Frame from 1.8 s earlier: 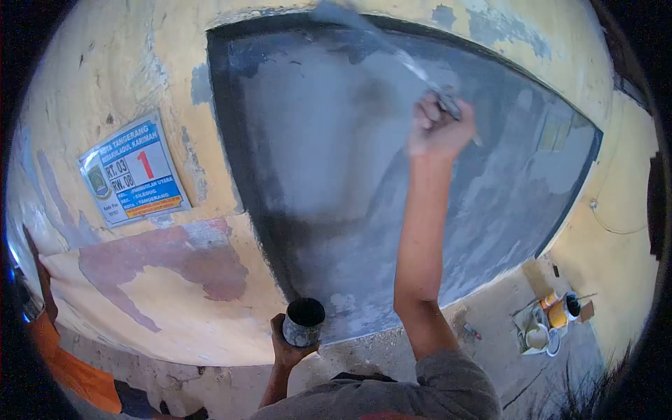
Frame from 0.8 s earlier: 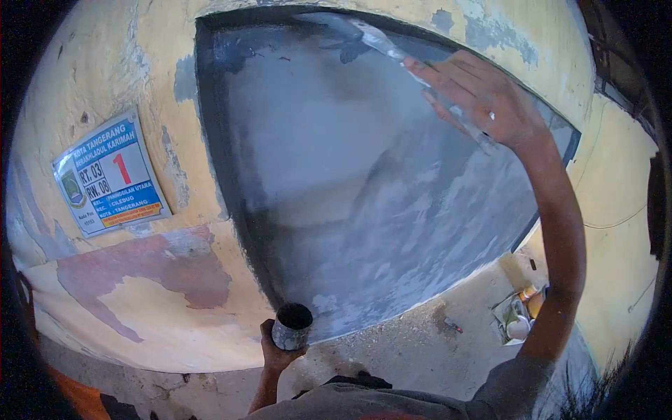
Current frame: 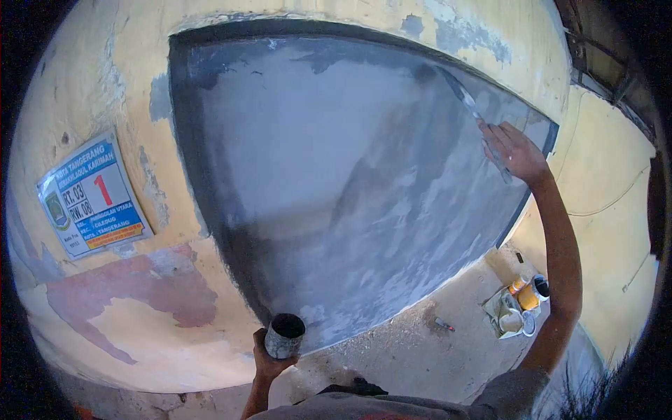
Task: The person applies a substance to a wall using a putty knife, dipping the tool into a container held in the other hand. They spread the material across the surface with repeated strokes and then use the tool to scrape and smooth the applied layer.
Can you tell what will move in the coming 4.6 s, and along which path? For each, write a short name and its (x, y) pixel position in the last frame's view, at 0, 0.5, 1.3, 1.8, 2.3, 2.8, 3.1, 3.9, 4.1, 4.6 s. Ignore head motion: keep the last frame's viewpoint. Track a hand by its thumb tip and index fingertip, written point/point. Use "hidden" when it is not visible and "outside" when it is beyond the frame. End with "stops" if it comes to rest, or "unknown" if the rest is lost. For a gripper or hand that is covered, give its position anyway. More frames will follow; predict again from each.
long flat gray brush-like spreading tool: (475, 113) (378, 63) (512, 102) (551, 99) (496, 136) (509, 96) (511, 85) (566, 121) (541, 138) (543, 90)
small paint-smeared can: (284, 336) (299, 341) (299, 337) (301, 330) (326, 321) (322, 332) (315, 323) (329, 305) (338, 306) (322, 324)
left hand: (299, 356)/(269, 332) (311, 361)/(284, 335) (315, 357)/(284, 331) (315, 350)/(286, 325) (338, 343)/(312, 317) (334, 352)/(307, 325) (327, 343)/(299, 320) (342, 325)/(310, 302) (351, 327)/(323, 304) (334, 344)/(304, 319)
right hand: (490, 140)/(480, 117) (428, 115)/(400, 90) (535, 104)/(528, 100) (575, 120)/(567, 114) (503, 148)/(499, 132) (519, 108)/(508, 91) (523, 94)/(514, 81) (586, 125)/(582, 122) (565, 139)/(561, 138) (565, 88)/(561, 88)

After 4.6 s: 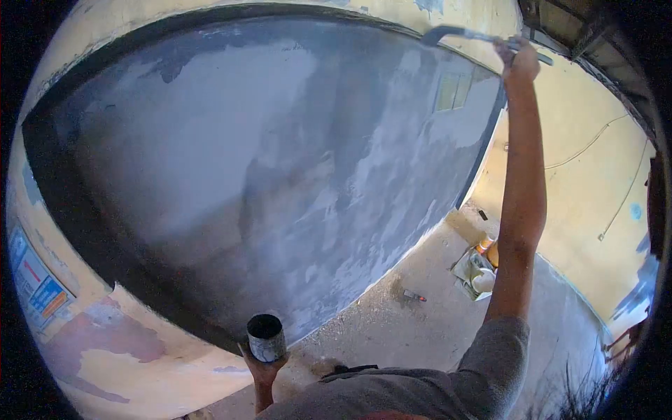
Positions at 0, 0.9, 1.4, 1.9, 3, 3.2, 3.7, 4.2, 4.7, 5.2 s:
long flat gray brush-like spreading tool: (487, 39) (471, 79) (478, 50) (481, 48) (494, 45) (539, 33) (507, 81) (482, 65) (491, 64) (499, 50)
small paint-smeared can: (266, 337) (275, 333) (300, 307) (324, 300) (330, 308) (329, 312) (327, 308) (324, 316) stops
left hand: (283, 356)/(247, 336) (292, 351)/(257, 331) (319, 326)/(283, 307) (341, 318)/(310, 302) (347, 327)/(316, 309) (345, 331)/(315, 314) (344, 327)/(311, 309) (342, 334)/(310, 316) (337, 327)/(304, 311) (338, 330)/(304, 314)
right hand: (517, 35)/(512, 36) (485, 86)/(480, 75) (495, 60)/(489, 50) (501, 56)/(495, 47) (511, 39)/(504, 36) (538, 32)/(532, 27) (517, 59)/(519, 76) (505, 56)/(502, 64) (513, 57)/(510, 65) (526, 54)/(523, 59)

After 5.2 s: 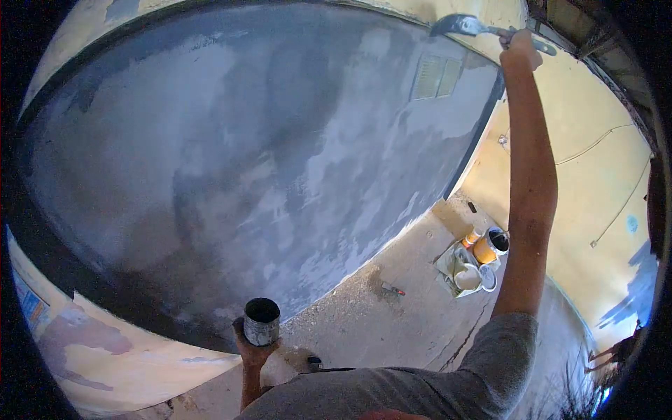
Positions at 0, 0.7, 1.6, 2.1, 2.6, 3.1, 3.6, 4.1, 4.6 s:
long flat gray brush-like spreading tool: (491, 30) (479, 50) (456, 81) (210, 106) (352, 74) (190, 249) (322, 403) (380, 408) (476, 402)
small paint-smeared can: (261, 321) (265, 319) (266, 322) (247, 336) (202, 354) (206, 359) (234, 362) (317, 392) (422, 405)
left hand: (280, 340)/(246, 321) (281, 337)/(248, 318) (280, 341)/(250, 319) (266, 357)/(230, 334) (226, 371)/(189, 351) (220, 376)/(189, 354) (232, 378)/(219, 345) (318, 410)/(305, 380) outside/(415, 392)
right hand: (525, 37)/(521, 43) (508, 53)/(496, 52) (488, 98)/(477, 89) (241, 143)/(230, 122) (338, 101)/(336, 88) (215, 296)/(211, 281) (369, 394)/(364, 393) (407, 404)/(404, 403) (487, 393)/(481, 395)

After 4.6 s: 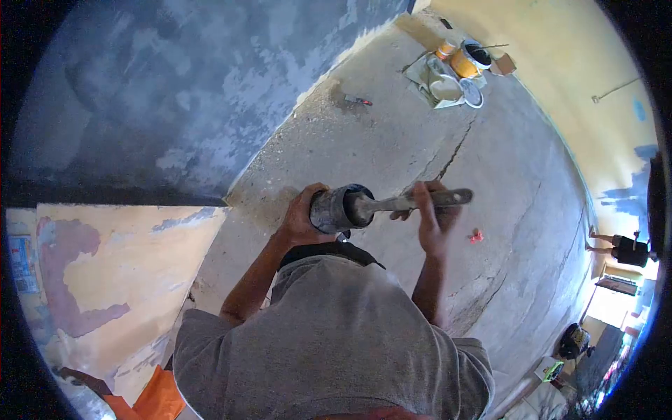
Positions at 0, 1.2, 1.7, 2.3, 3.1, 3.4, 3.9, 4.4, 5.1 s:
long flat gray brush-like spreading tool: (401, 204) (460, 74) (463, 76) (459, 73) outside hidden hidden hidden hidden
small paint-smeared can: (341, 209) (408, 91) (406, 96) (404, 97) (231, 112) (186, 115) (185, 101) (180, 113) (174, 140)
left hand: (335, 235)/(326, 188) (402, 112)/(400, 74) (407, 118)/(390, 79) (415, 120)/(386, 86) (249, 126)/(221, 116) (200, 124)/(175, 120) (201, 109)/(175, 106) (196, 121)/(168, 118) (192, 148)/(165, 146)
right hand: (417, 188)/(411, 192) (474, 65)/(464, 71) (488, 63)/(481, 67) (484, 55)/(479, 62) outside unknown

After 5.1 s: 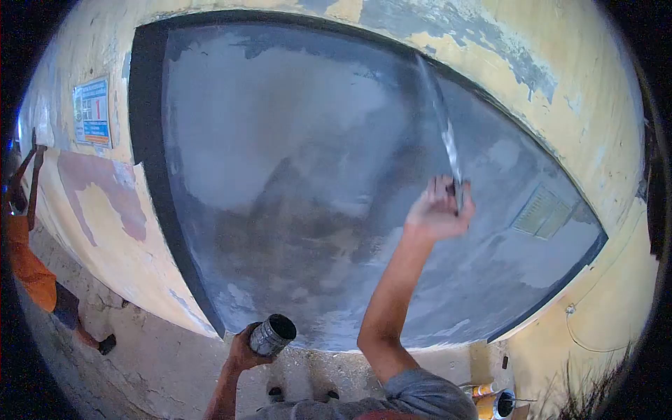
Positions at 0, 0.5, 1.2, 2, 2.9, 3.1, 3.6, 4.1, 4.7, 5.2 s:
long flat gray brush-like spreading tool: (446, 134) (419, 131) (429, 122) (464, 136) (472, 133) (423, 123) (387, 92) (403, 172) (409, 166) (242, 82)
small paint-smeared can: (272, 335) (263, 335) (268, 339) (263, 338) (280, 338) (278, 342) (278, 333) (268, 317) (213, 294) (225, 307)
left hand: (274, 359)/(261, 326) (267, 359)/(254, 326) (271, 363)/(260, 329) (269, 361)/(256, 328) (286, 362)/(271, 328) (285, 364)/(268, 331) (283, 358)/(268, 324) (263, 342)/(259, 310) (204, 314)/(212, 284) (209, 321)/(226, 297)
right hand: (470, 191)/(463, 182) (450, 178)/(439, 174) (475, 173)/(463, 165) (489, 187)/(480, 179) (497, 174)/(486, 166) (462, 159)/(450, 152) (405, 145)/(401, 115) (446, 218)/(433, 205) (424, 230)/(416, 210) (218, 110)/(218, 107)

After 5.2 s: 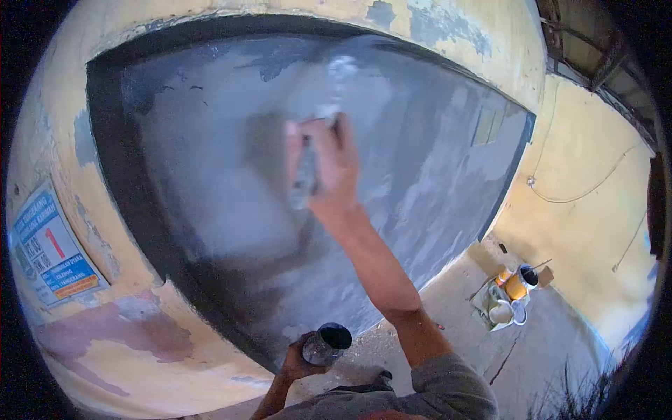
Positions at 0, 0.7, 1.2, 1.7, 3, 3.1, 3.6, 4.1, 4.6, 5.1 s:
long flat gray brush-like spreading tool: (330, 107) (255, 162) (467, 116) (445, 108) (456, 135) (443, 119) (426, 120) (448, 137) (444, 136) (327, 197)
small paint-smeared can: (327, 344) (314, 347) (336, 339) (354, 328) (357, 318) (349, 323) (311, 344) (333, 340) (332, 343) (338, 349)
left hand: (327, 366)/(316, 336) (318, 371)/(306, 337) (340, 362)/(325, 331) (359, 349)/(341, 323) (371, 336)/(344, 313) (365, 342)/(338, 319) (320, 359)/(301, 340) (349, 356)/(322, 337) (344, 357)/(324, 340) (356, 367)/(327, 345)
right hand: (297, 149)/(300, 145) (275, 217)/(285, 209) (482, 158)/(479, 162) (459, 145)/(457, 151) (445, 161)/(443, 160) (425, 143)/(426, 143) (398, 152)/(406, 153) (423, 161)/(427, 158) (420, 177)/(422, 169) (366, 244)/(376, 227)

